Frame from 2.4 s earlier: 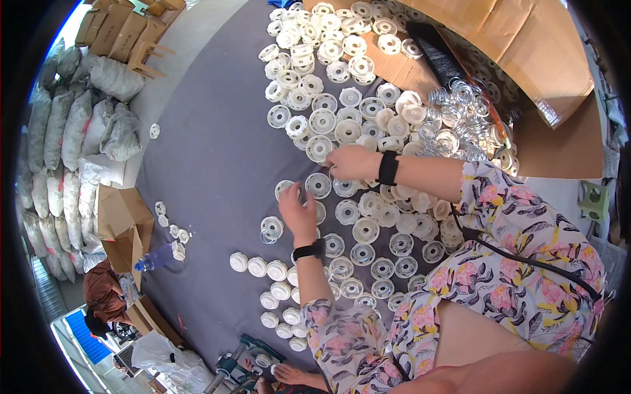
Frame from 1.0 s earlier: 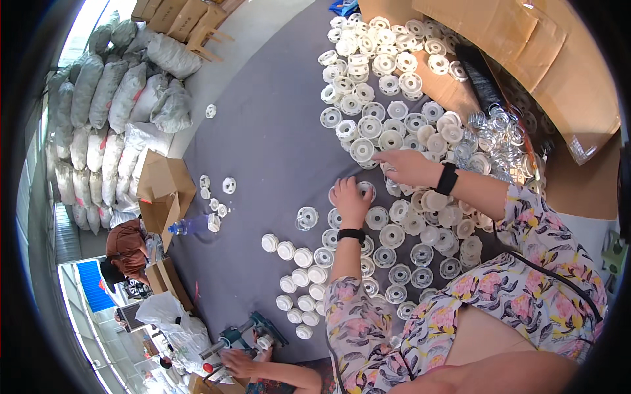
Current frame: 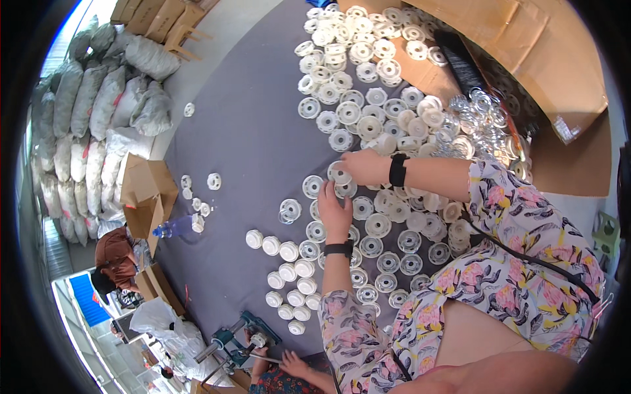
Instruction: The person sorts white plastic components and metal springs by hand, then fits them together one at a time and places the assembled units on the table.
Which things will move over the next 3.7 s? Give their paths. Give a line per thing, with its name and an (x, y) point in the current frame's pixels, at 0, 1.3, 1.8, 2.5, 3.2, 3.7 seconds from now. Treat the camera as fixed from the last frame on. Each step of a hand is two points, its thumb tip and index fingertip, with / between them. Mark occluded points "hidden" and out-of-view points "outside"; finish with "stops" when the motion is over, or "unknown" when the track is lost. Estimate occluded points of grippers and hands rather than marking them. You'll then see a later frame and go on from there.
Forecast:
white plastic disc: (340, 140) (332, 142) (324, 148) (311, 159) (297, 171) (297, 171)
metal coil springs: hidden (452, 188) (447, 189) (443, 190) (437, 203) (443, 205)
left hand: (342, 200)/(330, 184) (335, 153)/(317, 149) (316, 140)/(299, 132) (295, 136)/(286, 133) (344, 167)/(336, 149) (348, 176)/(332, 158)
right hand: (351, 178)/(339, 172) (450, 185)/(438, 178) (445, 187)/(433, 178) (442, 189)/(429, 181) (436, 201)/(424, 193) (439, 205)/(428, 198)

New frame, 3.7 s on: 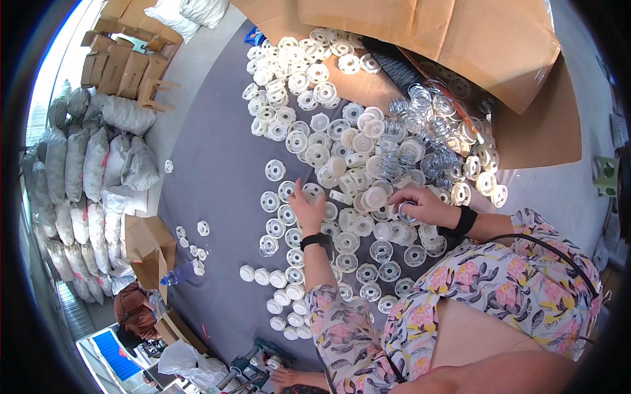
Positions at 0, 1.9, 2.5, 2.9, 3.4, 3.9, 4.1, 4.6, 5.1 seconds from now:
metal coil springs: (406, 208) (397, 179) (381, 156) (369, 203) (361, 206) (350, 228) (358, 223) (361, 219) (349, 222)
left hand: (320, 196)/(302, 183) (311, 228)/(304, 225) (382, 175)/(371, 165) (373, 207)/(360, 199) (299, 252)/(286, 247) (359, 235)/(347, 222) (317, 233)/(310, 227) (361, 239)/(349, 221) (357, 237)/(342, 229)
right hand: (402, 209)/(390, 204) (395, 187)/(392, 181) (384, 153)/(379, 145) (369, 190)/(364, 187) (361, 202)/(360, 205) (351, 227)/(351, 226) (357, 228)/(355, 226) (357, 204)/(350, 212) (353, 216)/(345, 215)

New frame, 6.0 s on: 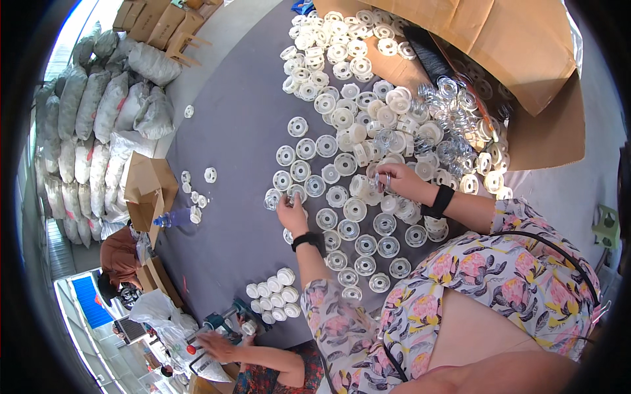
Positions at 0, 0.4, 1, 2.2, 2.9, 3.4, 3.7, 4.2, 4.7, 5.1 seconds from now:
white plastic cap: (330, 173) (330, 173) (330, 173) (330, 173) (330, 173) (335, 172) (272, 199) (265, 201) (278, 197) (278, 197)
metal coil springs: (381, 182) (375, 189) (352, 188) (369, 185) (370, 161) hidden hidden hidden hidden hidden
left hand: (296, 193)/(288, 194) (280, 204)/(264, 198) (353, 195)/(346, 177) (291, 181)/(279, 178) (309, 173)/(294, 166) (342, 183)/(331, 163) (273, 194)/(260, 197) (270, 200)/(256, 201) (337, 172)/(325, 156) (384, 152)/(375, 139)
right hand: (378, 178)/(371, 177) (372, 186)/(367, 186) (351, 189)/(348, 195) (368, 177)/(363, 184) (375, 154)/(368, 157) (413, 139)/(408, 139) (414, 144)/(408, 144) (418, 137)/(412, 138) (428, 138)/(422, 138) (435, 149)/(428, 145)

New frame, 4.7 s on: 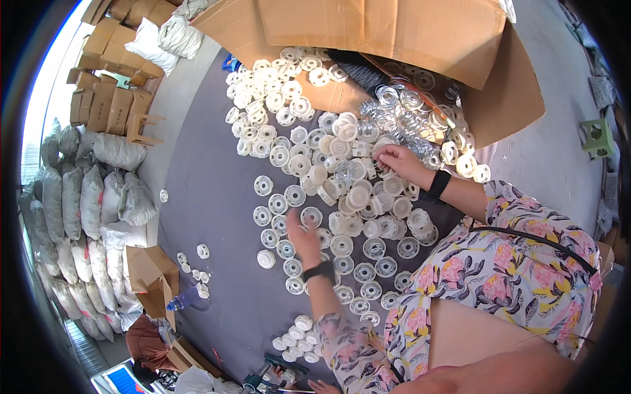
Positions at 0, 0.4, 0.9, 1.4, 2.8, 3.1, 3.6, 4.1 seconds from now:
tangled metal springs: hidden (380, 164) (377, 211) (343, 246) (318, 242) (316, 249) (309, 279) (316, 285)
left hand: (310, 219)/(293, 209) (344, 185)/(332, 177) (372, 220)/(372, 217) (335, 258)/(334, 241) (310, 243)/(313, 235) (316, 261)/(306, 245) (318, 279)/(299, 270) (323, 291)/(304, 281)
right hand: (380, 157)/(375, 159) (390, 165)/(383, 163) (367, 206)/(361, 202) (347, 234)/(339, 232) (316, 245)/(304, 236) (318, 248)/(307, 234) (328, 275)/(316, 270) (334, 289)/(326, 287)

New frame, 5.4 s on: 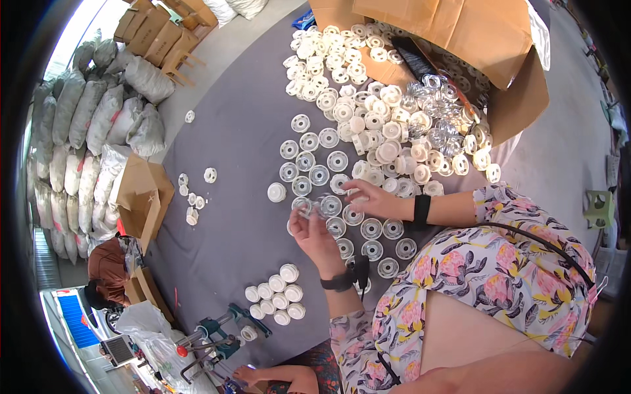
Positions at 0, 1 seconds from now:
tangled metal springs: (312, 208) (339, 202)
left hand: (315, 215)/(301, 207) (327, 191)/(336, 198)
right hand: (352, 204)/(344, 199) (345, 182)/(332, 179)

